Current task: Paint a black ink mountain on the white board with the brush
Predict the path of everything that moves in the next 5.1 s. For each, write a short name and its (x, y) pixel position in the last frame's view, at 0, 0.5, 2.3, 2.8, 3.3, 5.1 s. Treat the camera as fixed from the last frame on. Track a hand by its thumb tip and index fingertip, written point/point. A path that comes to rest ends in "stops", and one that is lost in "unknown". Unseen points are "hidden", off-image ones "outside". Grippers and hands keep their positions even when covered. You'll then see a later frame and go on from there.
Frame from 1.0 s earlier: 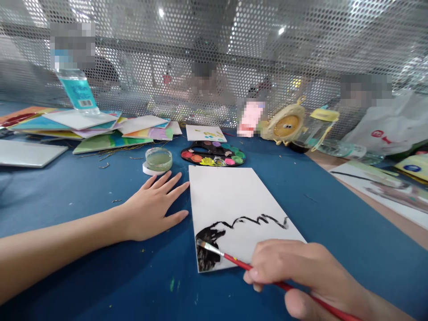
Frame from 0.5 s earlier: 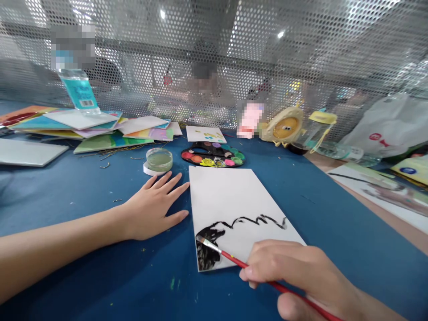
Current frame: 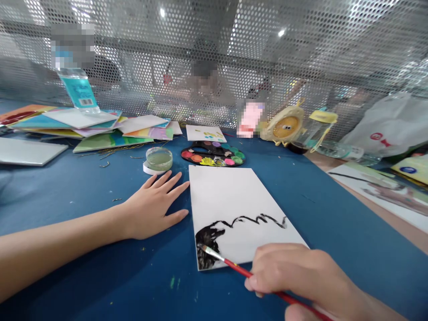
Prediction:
red-handled paintbrush: (281, 294) (288, 295) (278, 283) (284, 282) (291, 281) hidden
right hand: outside/(258, 303) outside/(265, 302) (291, 314)/(258, 295) unknown

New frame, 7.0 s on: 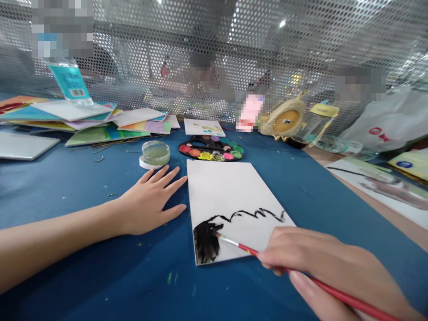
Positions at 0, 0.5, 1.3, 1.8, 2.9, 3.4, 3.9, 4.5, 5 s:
red-handled paintbrush: (313, 281) (313, 290) (311, 253) (321, 262) (294, 276) (287, 278) (310, 265) (335, 249) (326, 277)
right hand: (297, 273)/(276, 282) (307, 277)/(287, 288) (266, 233)/(277, 256) (294, 241)/(287, 271) (299, 269)/(283, 286) (300, 285)/(276, 289) unknown

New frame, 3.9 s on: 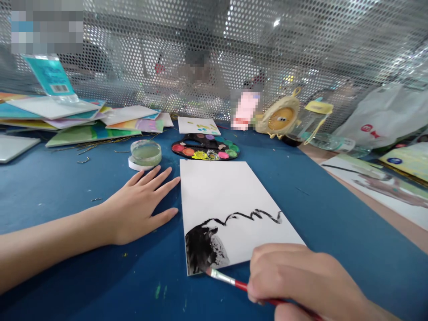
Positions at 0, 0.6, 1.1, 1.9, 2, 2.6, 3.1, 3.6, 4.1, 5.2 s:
red-handled paintbrush: (312, 282) (340, 262) (330, 296) (336, 295) (337, 295) (358, 287) (333, 265) (353, 266) (363, 260) (328, 255)

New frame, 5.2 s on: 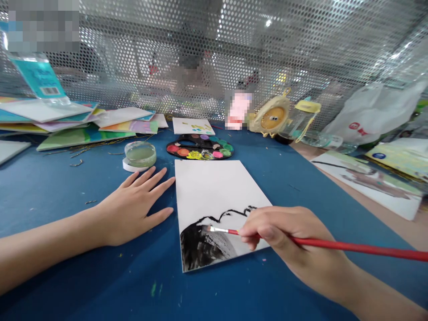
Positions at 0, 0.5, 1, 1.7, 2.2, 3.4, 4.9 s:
red-handled paintbrush: (308, 243) (332, 234) (336, 234) (348, 229) (317, 234) (305, 242) (306, 238)
right hand: (255, 223)/(247, 246) (292, 212)/(277, 245) (290, 209)/(277, 243) (290, 202)/(295, 247) (257, 222)/(274, 245) (250, 237)/(266, 263) (252, 220)/(271, 256)

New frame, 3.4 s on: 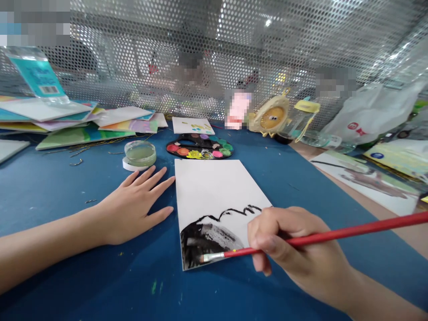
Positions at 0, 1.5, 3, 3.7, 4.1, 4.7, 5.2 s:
red-handled paintbrush: (304, 240) (305, 236) (330, 195) (301, 173) (290, 212) (289, 208) (301, 206)
right hand: (250, 234)/(265, 260) (252, 218)/(271, 253) (264, 194)/(286, 213) (237, 198)/(267, 207) (235, 221)/(267, 225) (234, 218)/(263, 224) (241, 214)/(273, 224)

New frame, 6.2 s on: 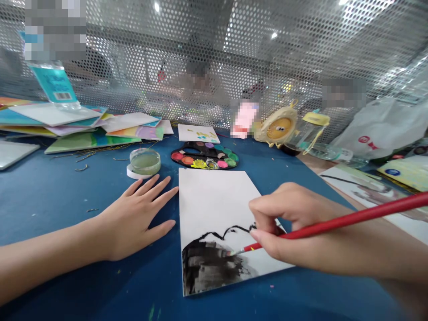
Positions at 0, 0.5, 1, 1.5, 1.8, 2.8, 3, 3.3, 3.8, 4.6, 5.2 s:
red-handled paintbrush: (322, 226) (302, 230) (323, 238) (304, 219) (311, 213) (297, 226) (290, 230) (316, 242) (312, 261) (326, 239) (289, 225)
right hand: (259, 233)/(290, 242) (231, 237)/(260, 245) (261, 232)/(294, 248) (235, 234)/(262, 242) (242, 230)/(265, 237) (232, 238)/(254, 246) (228, 246)/(250, 252) (264, 247)/(291, 258) (259, 263)/(288, 277) (275, 244)/(298, 253) (230, 236)/(253, 244)

